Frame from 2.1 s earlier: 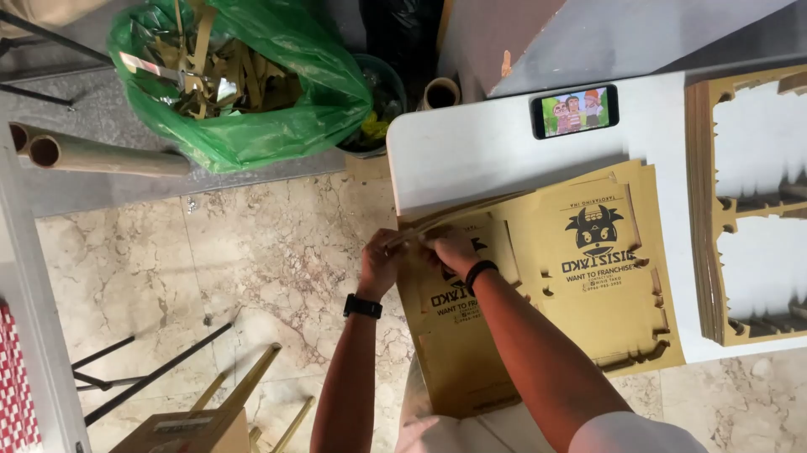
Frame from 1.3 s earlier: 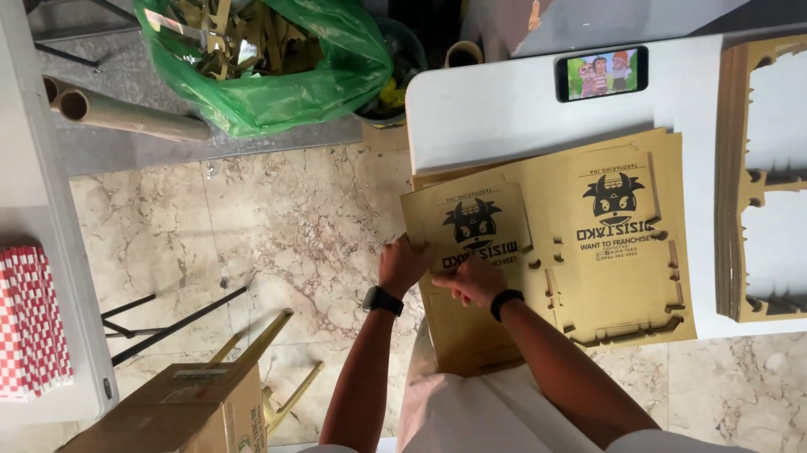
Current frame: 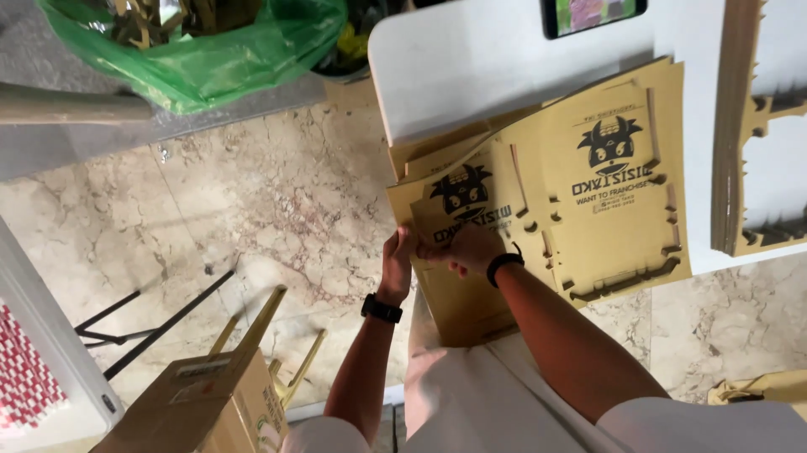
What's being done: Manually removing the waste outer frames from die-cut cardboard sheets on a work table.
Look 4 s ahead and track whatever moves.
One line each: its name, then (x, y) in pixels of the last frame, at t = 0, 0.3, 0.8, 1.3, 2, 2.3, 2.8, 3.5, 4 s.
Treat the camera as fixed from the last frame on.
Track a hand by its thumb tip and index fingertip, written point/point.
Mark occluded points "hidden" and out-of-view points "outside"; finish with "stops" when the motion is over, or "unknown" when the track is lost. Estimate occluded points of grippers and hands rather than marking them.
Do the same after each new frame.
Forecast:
left hand: (400, 224)/(417, 246) (403, 217)/(415, 243) (438, 276)/(446, 298) (399, 235)/(372, 224) (439, 280)/(424, 290) (438, 293)/(429, 297) (435, 288)/(423, 290) (471, 344)/(439, 334) (460, 320)/(448, 320)
right hand: (434, 263)/(446, 273) (442, 261)/(452, 268) (464, 266)/(458, 272) (432, 256)/(449, 265) (459, 309)/(481, 320) (462, 305)/(472, 317) (450, 309)/(467, 319) (463, 335)/(490, 339) (466, 332)/(483, 337)

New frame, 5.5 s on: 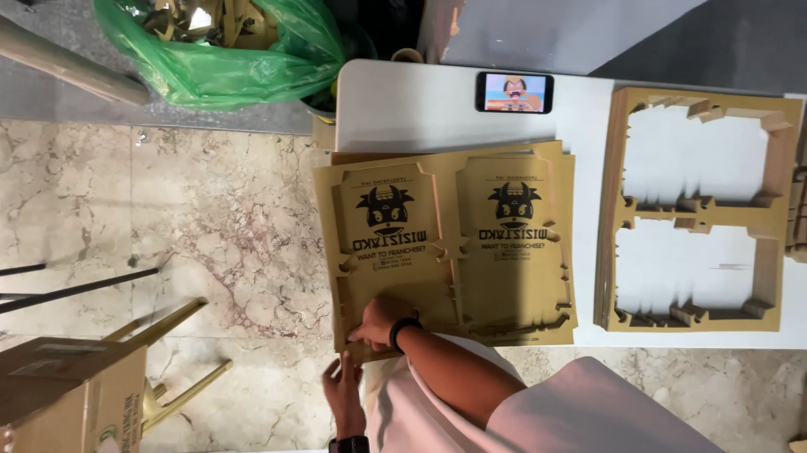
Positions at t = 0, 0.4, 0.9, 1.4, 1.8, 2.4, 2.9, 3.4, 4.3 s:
left hand: (344, 352)/(340, 358) (373, 342)/(385, 346) (370, 344)/(378, 348) (370, 349)/(375, 356) (372, 353)/(377, 360) (379, 348)/(366, 358) (346, 351)/(356, 362) (356, 357)/(355, 361) (359, 353)/(354, 360)
right hand: (345, 337)/(369, 349) (364, 349)/(399, 356) (352, 356)/(382, 360) (354, 349)/(377, 348) (352, 347)/(375, 347) (349, 342)/(366, 350) (360, 355)/(387, 355) (362, 345)/(380, 349) (365, 341)/(378, 343)

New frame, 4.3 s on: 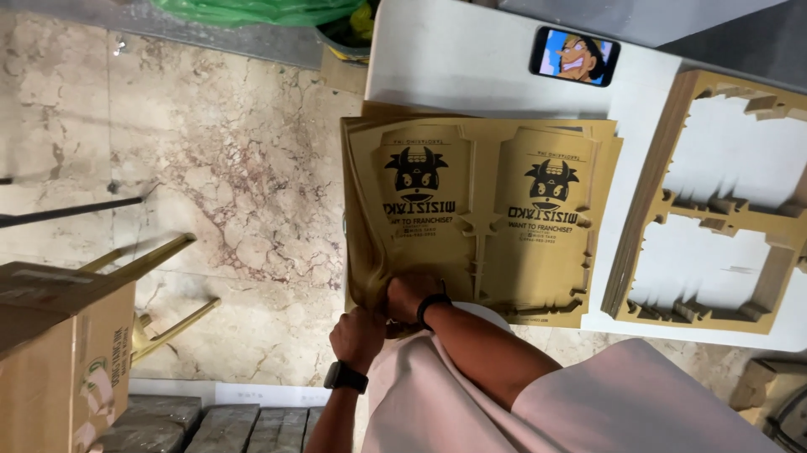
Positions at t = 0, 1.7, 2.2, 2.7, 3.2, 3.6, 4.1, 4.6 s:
bunch of brown die-cut cardboard sheet frames: (477, 226) (486, 231) (483, 237) (468, 255) (457, 266) (456, 261) (476, 239) (481, 243)
left hand: (372, 322)/(366, 328) (402, 334)/(402, 347) (385, 329)/(379, 322) (388, 321)/(388, 306) (380, 338)/(383, 320) (368, 318)/(377, 318) (376, 319)/(362, 315) (359, 334)/(351, 328)
right hand: (382, 311)/(394, 314) (391, 316)/(407, 306) (385, 316)/(393, 317) (357, 316)/(381, 309) (357, 319)/(384, 321) (387, 319)/(402, 323) (481, 333)/(483, 330) (460, 321)/(445, 327)

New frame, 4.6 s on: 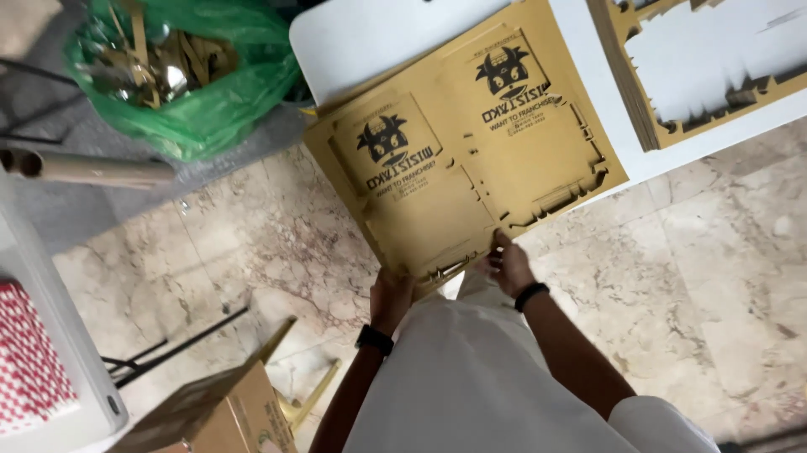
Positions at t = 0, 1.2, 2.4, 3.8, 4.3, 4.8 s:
left hand: (410, 286)/(405, 287) (467, 248)/(476, 188) (473, 251)/(467, 186) (473, 249)/(469, 186) (472, 250)/(470, 187) (469, 256)/(469, 194)
right hand: (497, 233)/(490, 248) (462, 269)/(461, 263) (456, 261)/(466, 266) (484, 264)/(488, 269) (484, 257)/(478, 268) (502, 236)/(503, 250)

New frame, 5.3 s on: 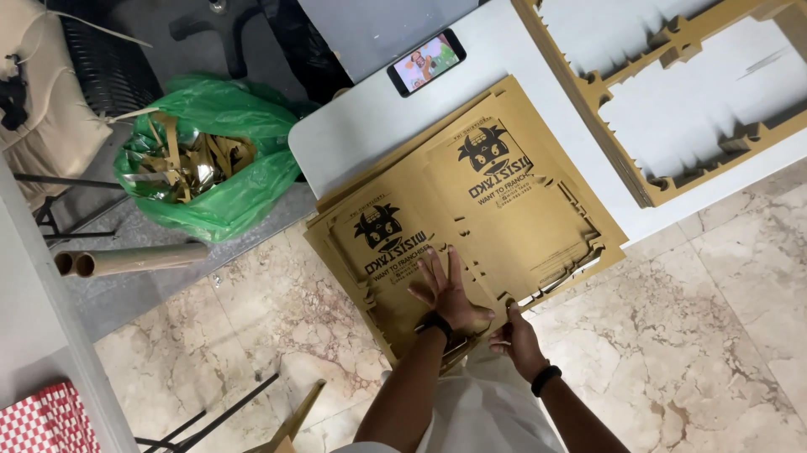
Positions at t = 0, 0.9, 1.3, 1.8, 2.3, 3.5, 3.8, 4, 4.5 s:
left hand: (493, 317)/(450, 249) (499, 309)/(458, 246) (491, 310)/(460, 246) (469, 315)/(461, 251) (469, 314)/(462, 252) (474, 301)/(452, 252) (363, 290)/(363, 277) (379, 306)/(352, 268) (371, 297)/(368, 277)
right hand: (515, 303)/(498, 308) (512, 286)/(492, 292) (514, 302)/(509, 323) (494, 318)/(498, 324) (494, 311)/(495, 308) (494, 301)/(512, 320) (502, 299)/(504, 316) stops

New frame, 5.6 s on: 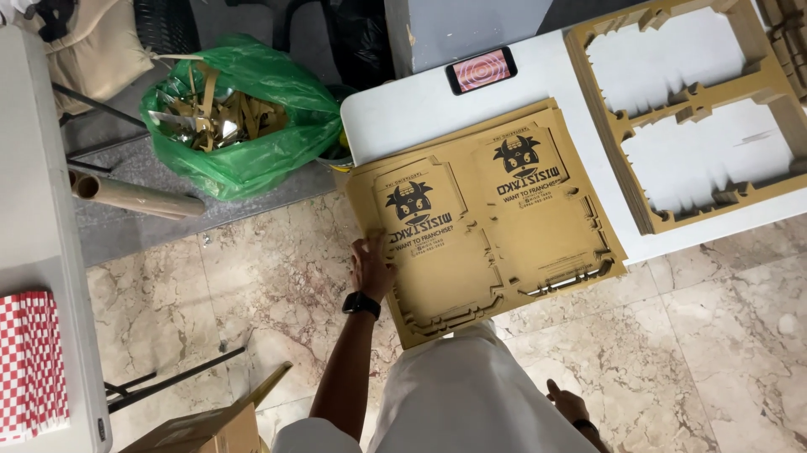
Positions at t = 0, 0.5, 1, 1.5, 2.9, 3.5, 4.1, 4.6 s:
left hand: (389, 267)/(383, 234) (382, 262)/(386, 238) (382, 254)/(388, 232) (394, 266)/(386, 222) (379, 261)/(387, 241) (386, 267)/(391, 248) (388, 261)/(387, 242) (389, 253)/(391, 235)
right hand: (548, 377)/(544, 399) (551, 378)/(545, 395) (549, 385)/(544, 401) (550, 388)/(544, 403) (548, 385)/(543, 400) (618, 235)/(620, 228) (577, 198)/(563, 175) (583, 196)/(568, 177)

